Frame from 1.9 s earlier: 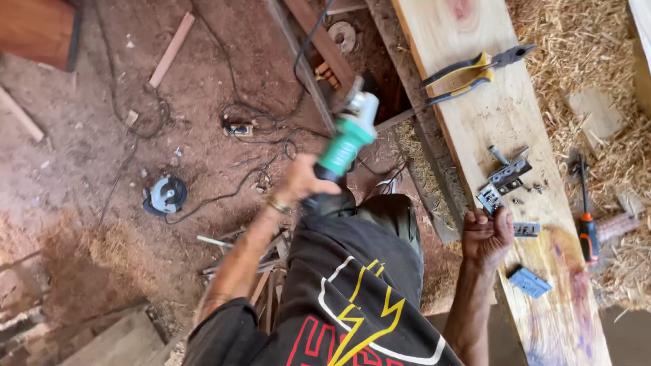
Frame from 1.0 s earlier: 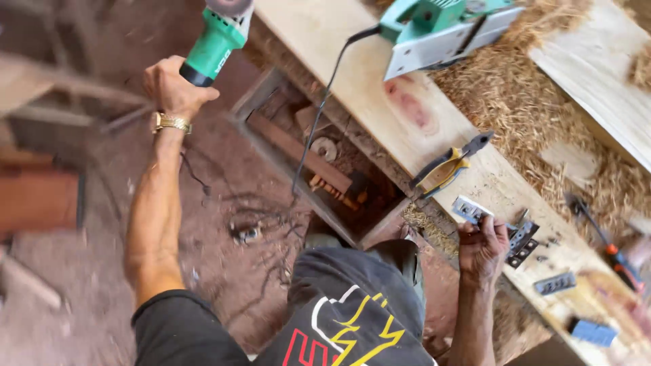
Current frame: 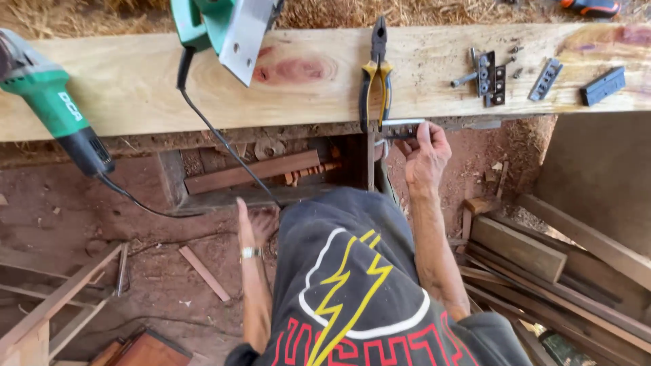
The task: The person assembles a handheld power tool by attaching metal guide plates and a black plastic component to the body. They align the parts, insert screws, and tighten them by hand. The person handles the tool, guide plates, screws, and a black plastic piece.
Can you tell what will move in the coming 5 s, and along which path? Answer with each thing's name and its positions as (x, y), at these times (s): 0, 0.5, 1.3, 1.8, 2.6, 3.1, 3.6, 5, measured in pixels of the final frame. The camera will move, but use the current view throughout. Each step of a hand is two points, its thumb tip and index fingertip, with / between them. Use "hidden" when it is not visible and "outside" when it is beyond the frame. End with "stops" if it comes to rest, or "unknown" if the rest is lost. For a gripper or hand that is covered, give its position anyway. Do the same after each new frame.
green electric planer: (229, 28) (229, 28) (229, 28) (229, 28) outside (333, 55) (296, 88) (296, 108)
slotted metal blade plate: (402, 129) (409, 102) (348, 119) (348, 124) (449, 89) (467, 61) (440, 100) (318, 104)
wooden drawer: (267, 175) (271, 148) (219, 157) stops
left hand: (238, 202)/(253, 210) (231, 149)/(256, 158) (343, 138)/(341, 138) (350, 141)/(343, 133) outside (265, 107)/(234, 45) (266, 132)/(223, 112) (297, 133)/(264, 118)
right hand: (427, 126)/(423, 126) (440, 109)/(437, 109) (351, 140)/(359, 104) (348, 135)/(351, 112) (454, 90)/(458, 80) (481, 71)/(463, 59) (459, 114)/(434, 92) (320, 105)/(327, 107)

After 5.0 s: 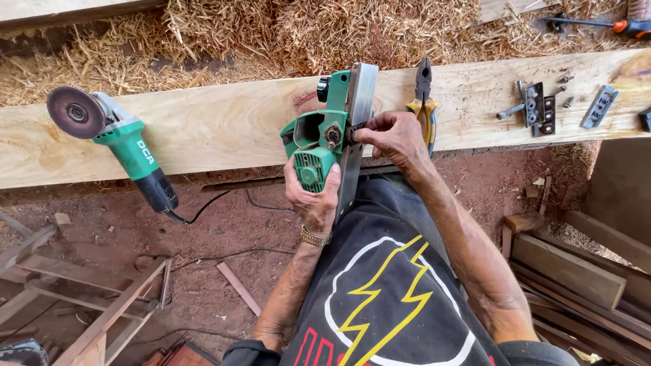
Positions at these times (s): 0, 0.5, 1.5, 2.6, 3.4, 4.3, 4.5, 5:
green electric planer: (334, 137) (338, 135) (351, 127) (366, 164) (371, 153) (382, 157) (385, 154) (377, 162)
left hand: (336, 166)/(303, 150) (338, 165)/(303, 150) (337, 164)/(312, 140) (369, 162)/(352, 127) (365, 162)/(351, 122) (352, 160)/(343, 137) (353, 158)/(343, 137) (349, 162)/(338, 143)
right hand: (359, 135)/(365, 135) (360, 130)/(365, 129) (348, 132)/(381, 117) (393, 162)/(408, 119) (387, 155)/(401, 120) (602, 146)/(640, 102) (626, 135)/outside (513, 141)/(538, 129)

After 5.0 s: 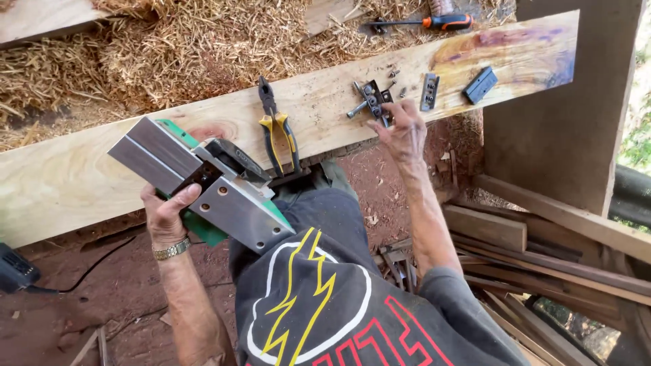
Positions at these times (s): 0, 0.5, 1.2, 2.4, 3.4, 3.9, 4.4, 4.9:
green electric planer: (205, 181) (201, 181) (221, 183) (201, 191) (187, 202) (195, 197) (193, 191) (197, 189)
black three-hole clamp plate: (373, 99) (394, 89) (222, 186) (254, 141) (198, 189) (202, 190) (202, 184) (203, 182)
left hand: (193, 185)/(185, 168) (192, 184)/(183, 161) (174, 185)/(184, 165) (191, 193)/(178, 172) (151, 225)/(171, 177) (184, 202)/(169, 175) (181, 196)/(173, 173) (182, 189)/(171, 175)
right hand: (365, 125)/(383, 109) (408, 102)/(405, 102) (224, 188)/(223, 181) (253, 166)/(258, 148) (198, 183)/(198, 170) (193, 189)/(187, 176) (342, 124)/(347, 119) (403, 98)/(405, 91)

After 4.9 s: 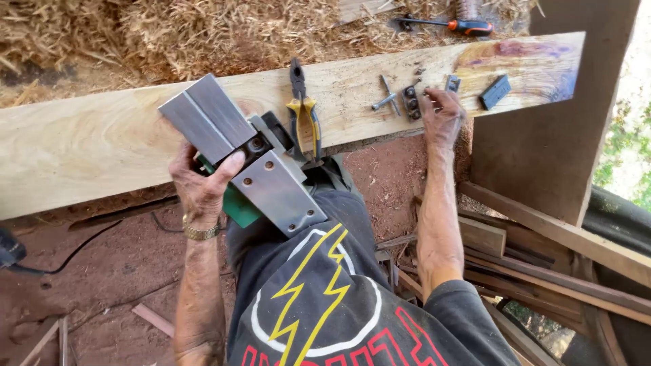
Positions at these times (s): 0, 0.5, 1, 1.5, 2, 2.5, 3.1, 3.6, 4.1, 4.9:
green electric planer: (247, 155) (243, 165) (247, 169) (249, 167) (252, 167) stops
black three-hole clamp plate: (249, 149) (247, 158) (247, 162) (249, 160) (249, 160) (258, 160) (253, 159) (255, 158) (251, 160) (249, 160)
small dark screw: (427, 95) (282, 160) (257, 156) (258, 154) (262, 155) (267, 157) (261, 158) (269, 152) hidden hidden
left hand: (236, 152)/(220, 138) (237, 162)/(213, 142) (245, 169)/(213, 140) (241, 165)/(213, 130) (246, 166)/(223, 131) stops
right hand: (426, 95)/(429, 88) (291, 165)/(291, 155) (266, 159)/(265, 149) (270, 157)/(264, 145) (274, 165)/(259, 155) (257, 173)/(280, 150) (257, 169)/(279, 152) (258, 162)/(287, 146) (263, 158)/(276, 151) (263, 160)/(282, 150)

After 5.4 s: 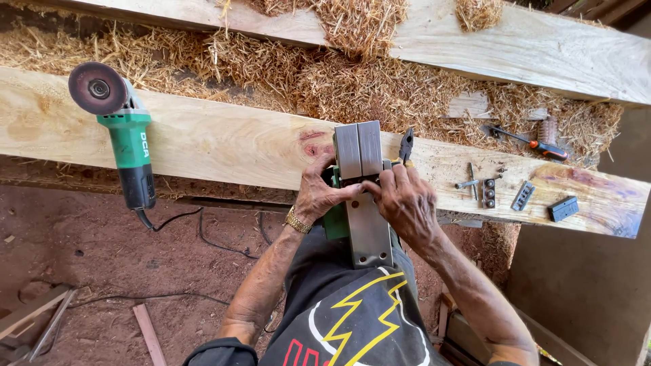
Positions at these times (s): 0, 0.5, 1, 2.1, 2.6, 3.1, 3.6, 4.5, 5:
right hand: (367, 184)/(387, 179) (367, 181)/(389, 184) (375, 180)/(386, 181) (381, 182)/(382, 171) (376, 182)/(383, 177) (378, 180)/(383, 174) (380, 183)/(385, 176) (375, 179)/(380, 172) (495, 167)/(503, 162)

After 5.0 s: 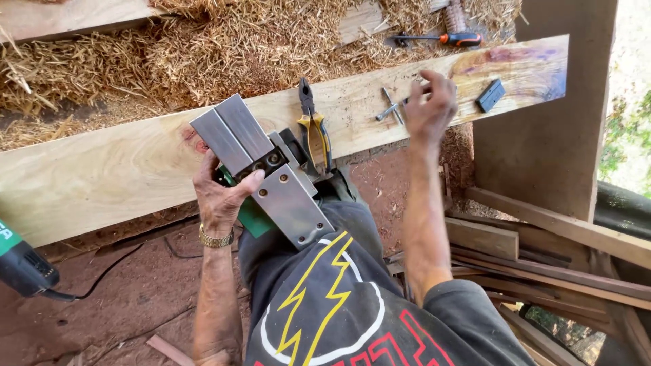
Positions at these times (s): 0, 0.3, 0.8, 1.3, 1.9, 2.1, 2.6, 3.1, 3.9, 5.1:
green electric planer: (260, 170) (261, 169) (265, 166) (264, 172) (270, 171) (270, 172) (271, 172) (277, 172) stops
small dark screw: (416, 91) (416, 90) (389, 109) (230, 197) (225, 194) (229, 192) (238, 188) hidden hidden (244, 186)
left hand: (260, 171)/(239, 145) (258, 171)/(239, 146) (250, 182)/(226, 154) (246, 189)/(223, 154) (251, 186)/(228, 151) (249, 188)/(227, 150) (254, 187)/(231, 150) (256, 187)/(235, 150) (256, 186)/(239, 149) (261, 185)/(241, 149)
right hand: (417, 83)/(424, 74) (413, 91)/(423, 88) (405, 110)/(405, 101) (257, 187)/(251, 178) (269, 185)/(239, 188) (268, 183)/(242, 181) (245, 195)/(271, 179) (251, 184)/(266, 174) (259, 190)/(247, 179) (256, 186)/(260, 174)

